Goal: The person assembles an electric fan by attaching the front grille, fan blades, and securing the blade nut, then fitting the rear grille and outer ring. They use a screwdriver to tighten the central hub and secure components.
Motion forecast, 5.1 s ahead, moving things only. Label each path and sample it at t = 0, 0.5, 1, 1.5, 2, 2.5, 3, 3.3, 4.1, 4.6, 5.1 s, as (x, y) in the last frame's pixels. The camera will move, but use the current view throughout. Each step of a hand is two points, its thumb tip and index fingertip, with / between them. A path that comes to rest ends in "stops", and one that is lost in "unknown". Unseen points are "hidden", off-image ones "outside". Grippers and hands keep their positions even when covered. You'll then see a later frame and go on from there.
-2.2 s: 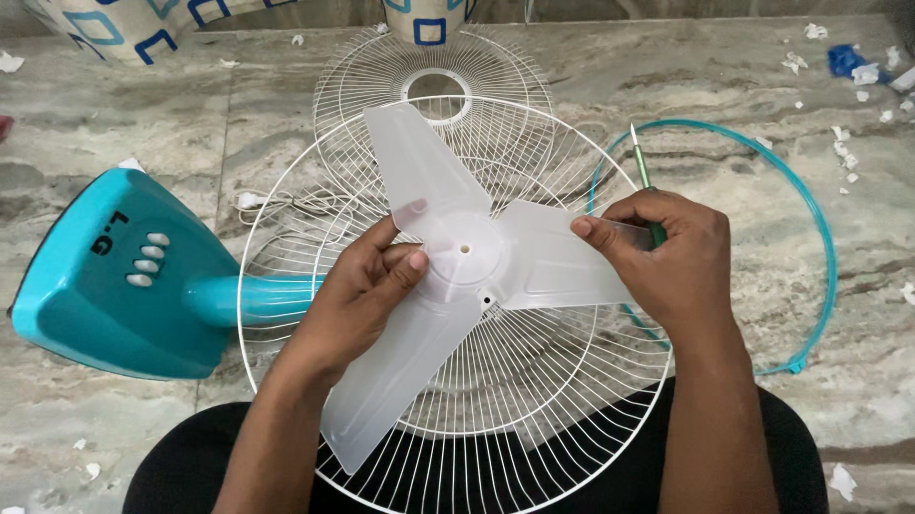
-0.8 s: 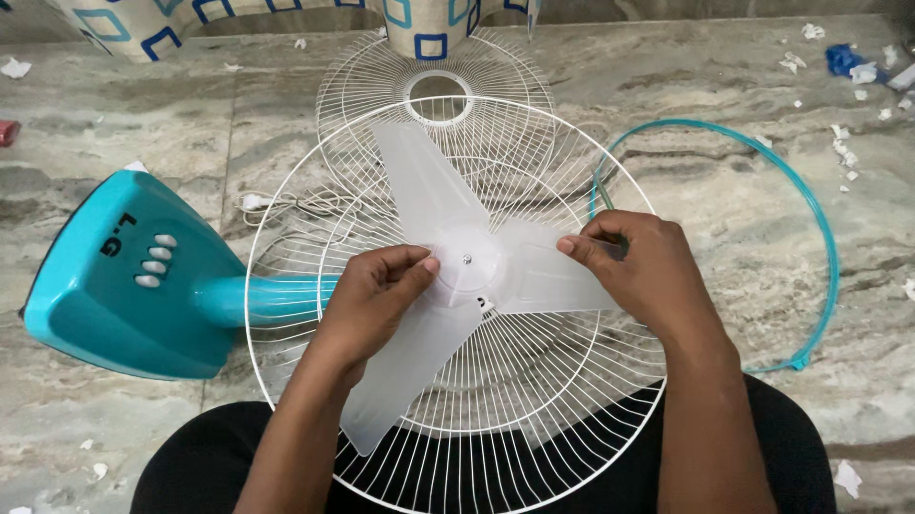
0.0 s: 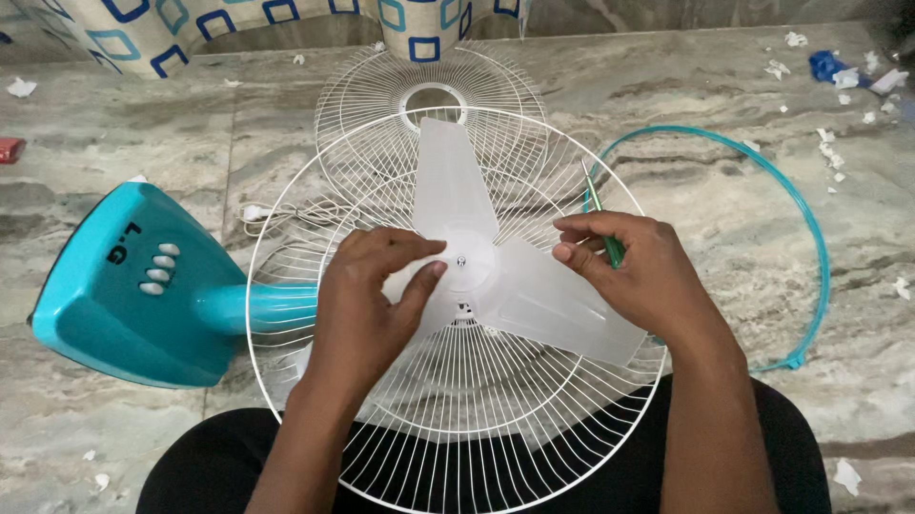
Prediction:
black round blade nut: hidden hidden (729, 317) (729, 317) (729, 317) (729, 317) (729, 317) (729, 317) (729, 317) (693, 300) outside
green screwdriver: (602, 221) (603, 246) (577, 234) (581, 241) (582, 247) (600, 242) (622, 230) (723, 200) hidden hidden (725, 136)
left hand: (439, 270)/(437, 249) (454, 272)/(455, 257) (468, 273)/(464, 258) (472, 266)/(464, 255) (464, 264)/(459, 253) (463, 266)/(462, 255) (549, 246)/(536, 215) (611, 191)/(577, 142) (598, 211)/(581, 166) (606, 202)/(590, 165) (481, 254)/(472, 218)
right hand: (555, 255)/(558, 236) (545, 270)/(555, 266) (538, 287)/(533, 222) (537, 285)/(539, 224) (538, 282)/(543, 227) (561, 245)/(558, 225) (605, 214)/(571, 180) (698, 181)/(666, 178) (623, 263)/(630, 250) (634, 237)/(636, 235) (664, 129)/(692, 99)

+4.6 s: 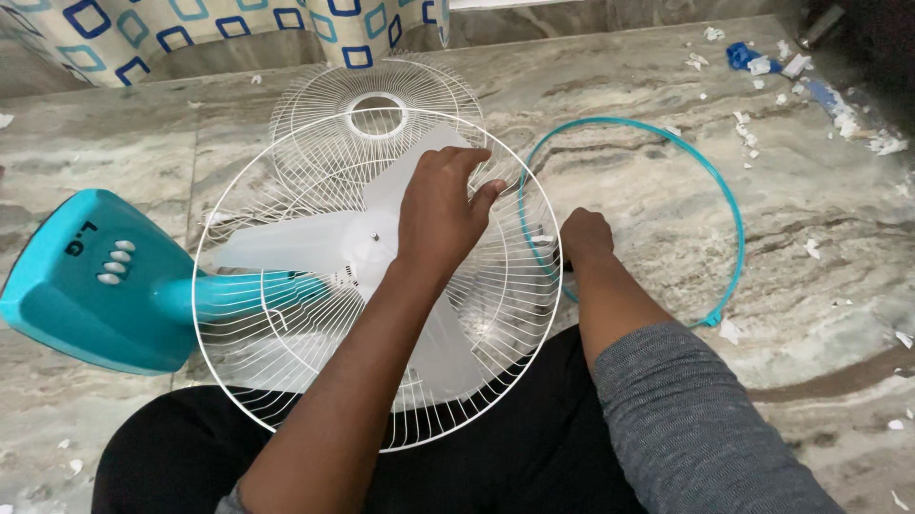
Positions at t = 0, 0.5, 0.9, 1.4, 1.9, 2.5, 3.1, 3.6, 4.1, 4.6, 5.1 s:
black round blade nut: (562, 258) (503, 133) (332, 203) (343, 205) (337, 196) (306, 217) (301, 214) (287, 211) (286, 209) (291, 212) (299, 215)
green screwdriver: hidden (596, 122) (438, 169) (403, 192) (424, 186) (400, 213) (399, 212) (408, 212) (413, 208) (413, 200) (410, 209)
left hand: (501, 185)/(485, 154) (392, 236)/(382, 205) (357, 253)/(359, 236) (368, 250)/(362, 235) (356, 246)/(352, 229) (347, 241)/(347, 227) (357, 250)/(353, 236) (376, 268)/(357, 236) (369, 264)/(352, 231) (352, 247)/(355, 230) (337, 237)/(351, 230)
right hand: (574, 225)/(577, 224) (548, 120)/(564, 93) (384, 198)/(380, 163) (362, 231)/(356, 207) (389, 232)/(376, 206) (382, 257)/(358, 240) (372, 266)/(363, 234) (380, 272)/(372, 237) (387, 257)/(375, 230) (379, 264)/(374, 228) (387, 260)/(370, 229)

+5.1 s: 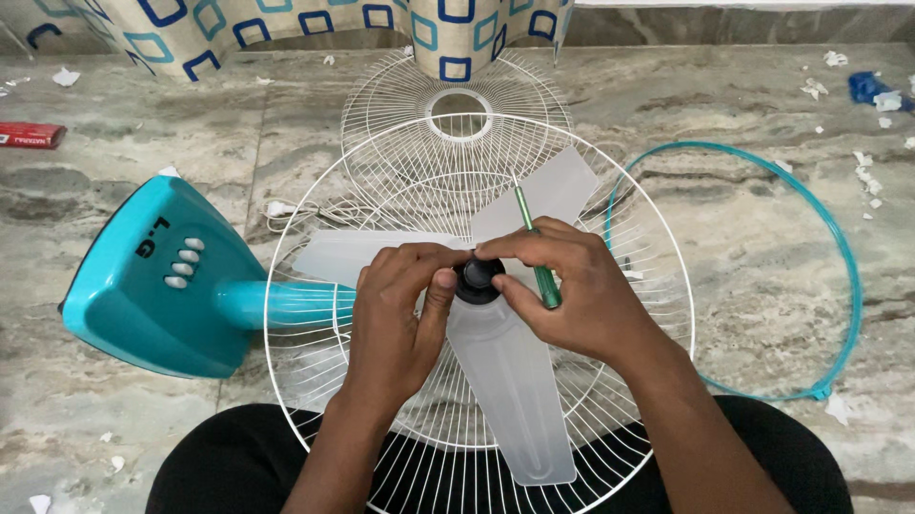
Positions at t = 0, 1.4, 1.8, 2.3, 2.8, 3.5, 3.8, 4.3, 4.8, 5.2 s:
green screwdriver: (533, 240) (527, 228) (536, 229) (538, 228) (544, 221) (541, 226) (525, 236) (542, 213) (700, 176) (682, 246)
left hand: (454, 268)/(462, 256) (489, 298)/(467, 246) (471, 290)/(469, 251) (494, 305)/(463, 265) (475, 296)/(467, 260) (434, 305)/(458, 269) (442, 307)/(462, 258) (473, 293)/(465, 252) (480, 290)/(463, 254) (486, 288)/(463, 255)
right hand: (497, 294)/(484, 257) (501, 290)/(475, 250) (518, 282)/(484, 249) (525, 277)/(485, 245) (531, 275)/(496, 253) (523, 280)/(486, 244) (506, 285)/(475, 246) (520, 249)/(497, 221) (708, 190)/(687, 199) (673, 243)/(688, 255)

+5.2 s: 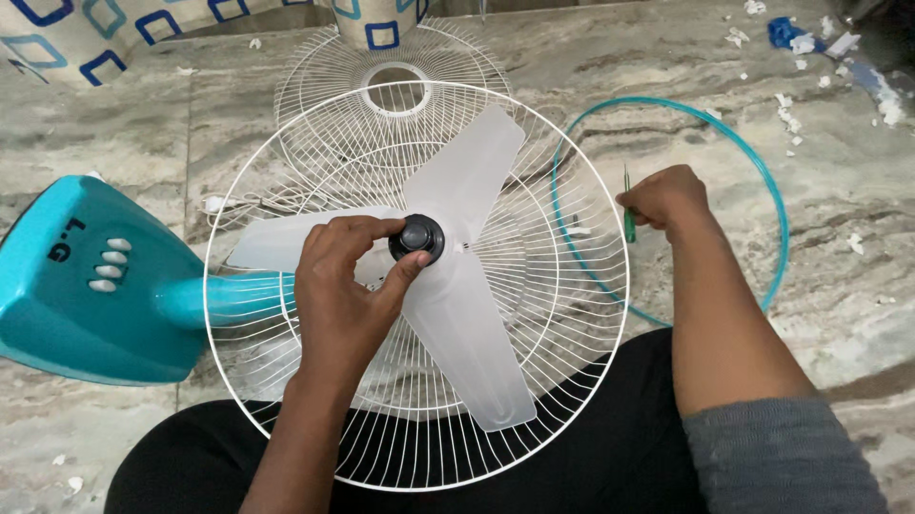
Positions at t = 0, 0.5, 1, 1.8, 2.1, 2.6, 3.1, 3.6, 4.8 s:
green screwdriver: (628, 204) (637, 245) (627, 251) stops
left hand: (428, 260)/(401, 230) (428, 258)/(403, 227) (419, 260)/(407, 211) (358, 284)/(385, 223) (358, 286)/(387, 227) (358, 286)/(387, 230) (357, 285)/(383, 235) stops
right hand: (620, 203)/(636, 213) (629, 237)/(650, 237) (614, 108)/(617, 113) (440, 256)/(405, 204) (444, 243)/(414, 202) (446, 238)/(417, 204) (443, 245)/(416, 211) stops

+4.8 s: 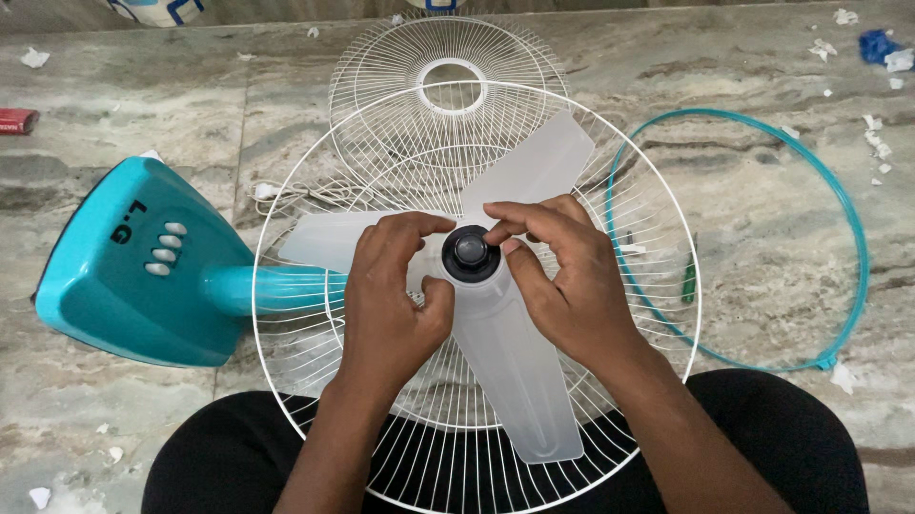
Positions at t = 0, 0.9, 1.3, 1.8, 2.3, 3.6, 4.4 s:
left hand: (426, 283)/(446, 231) (432, 289)/(456, 233) (433, 289)/(450, 220) (436, 286)/(459, 230) (439, 288)/(463, 216) (441, 290)/(456, 246) (444, 291)/(458, 246)
right hand: (505, 248)/(484, 213) (458, 280)/(471, 210) (475, 271)/(472, 215) (462, 278)/(480, 238) (454, 286)/(477, 230) (472, 273)/(493, 225) (463, 281)/(473, 241)

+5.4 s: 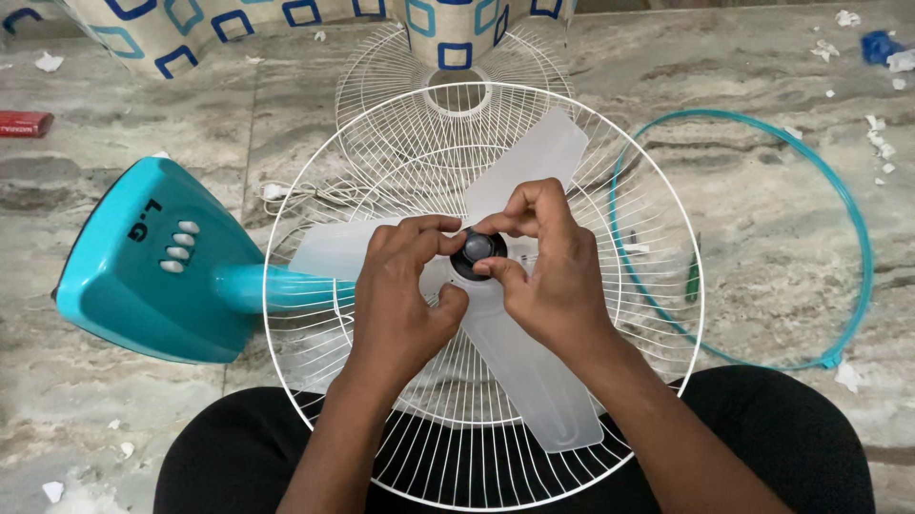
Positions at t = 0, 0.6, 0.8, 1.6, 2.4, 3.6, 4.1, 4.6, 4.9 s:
left hand: (447, 290)/(459, 245) (447, 288)/(471, 228) (448, 289)/(470, 231) (453, 290)/(467, 233) (447, 287)/(473, 220) (452, 287)/(472, 214) (475, 272)/(471, 227) (458, 259)/(449, 218) (457, 259)/(448, 218)
right hand: (474, 258)/(510, 210) (458, 279)/(489, 237) (465, 275)/(482, 238) (460, 276)/(486, 237) (457, 272)/(493, 232) (462, 270)/(481, 223) (475, 243)/(491, 216) (506, 229)/(516, 205) (522, 224)/(530, 202)

